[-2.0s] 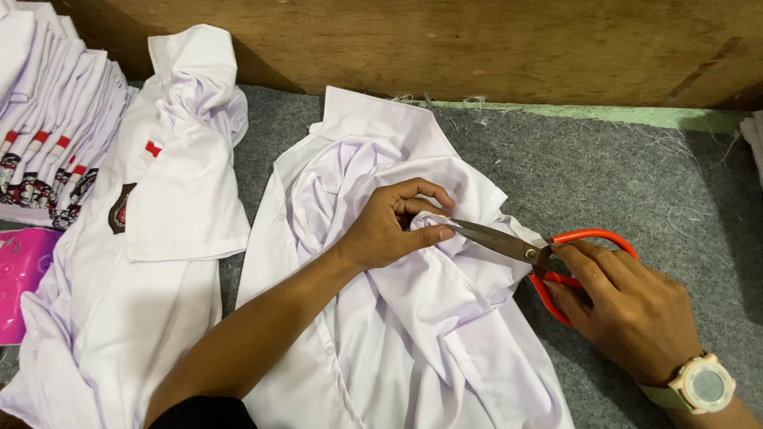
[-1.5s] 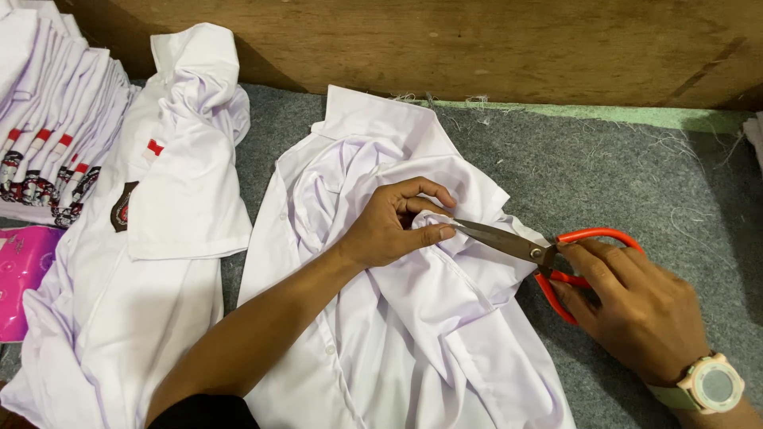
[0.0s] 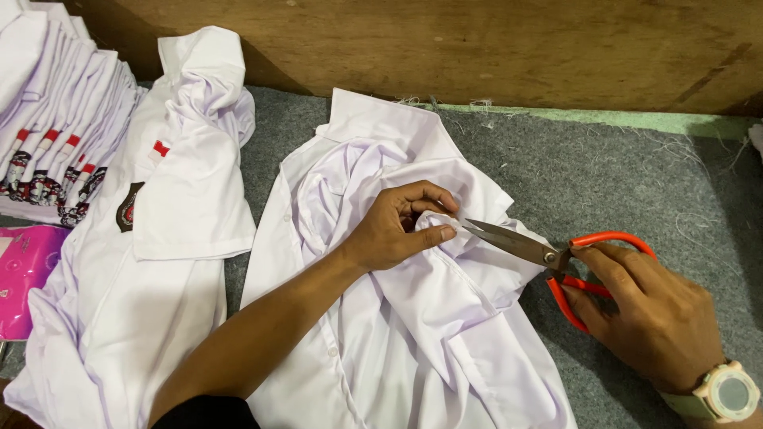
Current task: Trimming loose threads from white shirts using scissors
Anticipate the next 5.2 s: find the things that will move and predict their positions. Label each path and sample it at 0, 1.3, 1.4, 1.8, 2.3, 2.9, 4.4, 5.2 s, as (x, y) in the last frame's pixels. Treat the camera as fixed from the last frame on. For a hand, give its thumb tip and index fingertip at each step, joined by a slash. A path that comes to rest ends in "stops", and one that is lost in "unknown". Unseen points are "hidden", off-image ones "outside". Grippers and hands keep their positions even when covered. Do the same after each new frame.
red-handled scissors: (550, 257) (547, 260) (554, 257) (621, 233) (672, 210) (582, 266) (543, 284) (543, 284)
left hand: (453, 234)/(454, 210) (446, 220)/(453, 203) (442, 215)/(454, 207) (445, 218)/(459, 213) (456, 247)/(450, 237) (423, 241)/(446, 246) (435, 237)/(446, 244) (433, 237)/(444, 244)
right hand: (569, 281)/(582, 250) (570, 282)/(581, 255) (573, 281)/(585, 250) (609, 266)/(629, 231) (702, 229)/(663, 295) (588, 308)/(580, 265) (566, 329)/(565, 277) (566, 328)/(564, 280)

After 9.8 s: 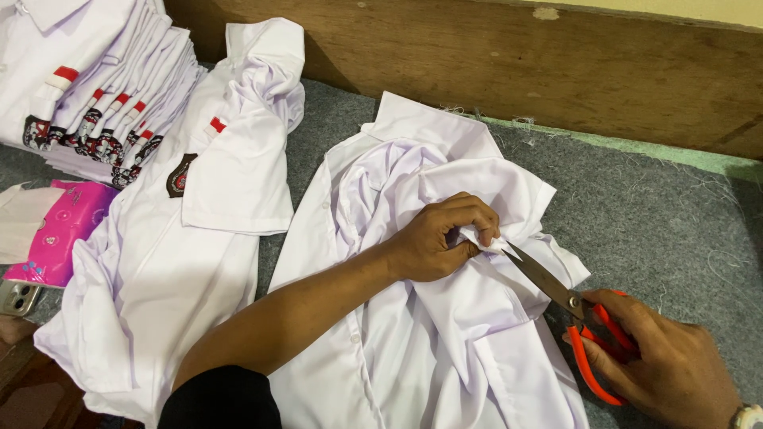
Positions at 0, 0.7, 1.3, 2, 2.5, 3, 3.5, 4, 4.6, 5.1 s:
red-handled scissors: (572, 302) (572, 302) (573, 301) (571, 304) (572, 301) (577, 287) stops
left hand: (470, 240)/(482, 247) (468, 239)/(482, 247) (466, 241)/(482, 247) (478, 243)/(482, 246) (466, 245)/(474, 245) (481, 259)/(487, 253) (494, 260)/(503, 252) (498, 267)/(499, 250) (498, 265)/(498, 255) (496, 266)/(497, 257)
right hand: (590, 348)/(593, 298) (590, 349)/(593, 296) (590, 347)/(595, 297) (587, 348)/(589, 297) (585, 346)/(589, 297) (582, 326)/(589, 280) (583, 327)/(590, 279) (583, 327)/(591, 279) stops

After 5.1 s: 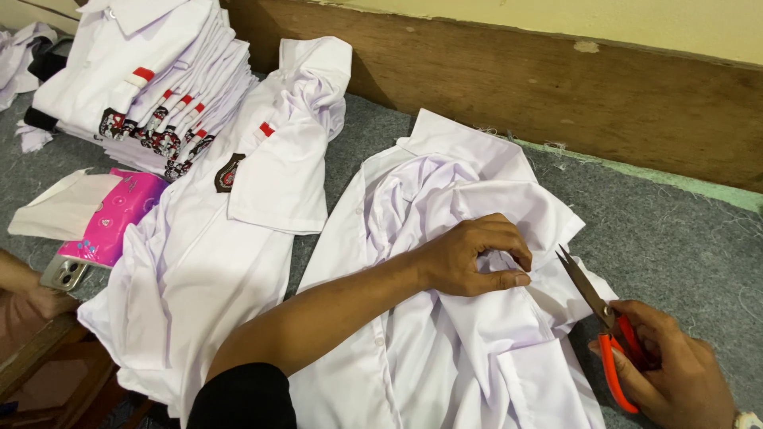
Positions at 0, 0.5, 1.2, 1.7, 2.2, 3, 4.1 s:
crumpled white collared shirt: (454, 299) (456, 297) (456, 294) (457, 292) (456, 291) (459, 290) (456, 277)
left hand: (525, 281)/(526, 272) (525, 281)/(527, 272) (526, 279)/(527, 271) (527, 277)/(528, 271) (528, 277)/(527, 271) (526, 277)/(526, 270) (515, 234)/(524, 233)
right hand: (610, 356)/(622, 305) (607, 355)/(620, 305) (610, 359)/(622, 304) (611, 358)/(615, 311) (610, 359)/(625, 307) (606, 360)/(626, 310) (592, 355)/(606, 308)

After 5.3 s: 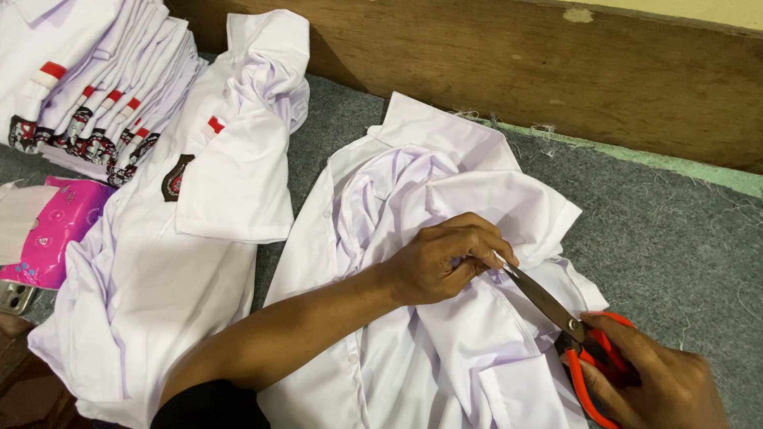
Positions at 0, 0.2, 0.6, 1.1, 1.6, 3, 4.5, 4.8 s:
left hand: (488, 251)/(497, 265) (492, 254)/(490, 267) (495, 255)/(495, 267) (497, 256)/(495, 262) (496, 255)/(501, 260) (499, 260)/(498, 270) (505, 270)/(500, 263) (506, 268)/(506, 257)

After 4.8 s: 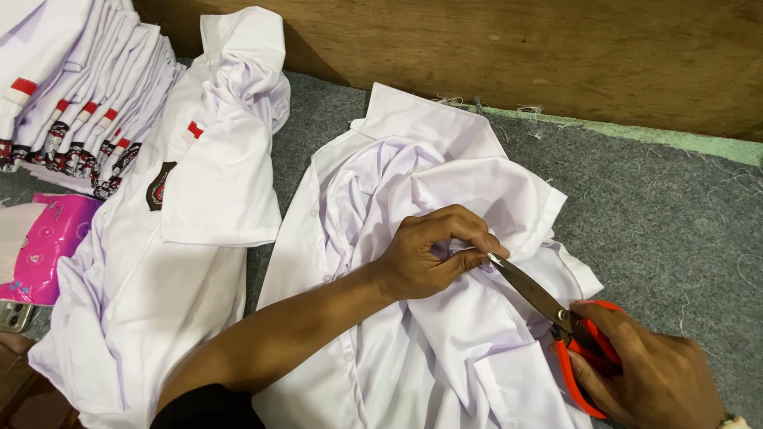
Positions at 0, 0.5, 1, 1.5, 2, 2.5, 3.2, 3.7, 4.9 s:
red-handled scissors: (563, 316) (567, 316) (579, 313) (590, 310) (586, 316) (585, 314) (599, 310) (593, 316) (574, 312)
left hand: (492, 256)/(491, 245) (484, 250)/(482, 248) (486, 251)/(492, 249) (498, 258)/(497, 253) (494, 250)/(486, 246) (494, 254)/(494, 242) (501, 269)/(502, 257) (494, 244)/(489, 241) (492, 242)/(488, 239)
right hand: (572, 353)/(582, 310) (578, 355)/(586, 310) (589, 362)/(596, 307) (596, 351)/(609, 305) (595, 356)/(606, 311) (602, 354)/(608, 307) (608, 346)/(618, 303) (605, 353)/(613, 310) (586, 354)/(596, 310)

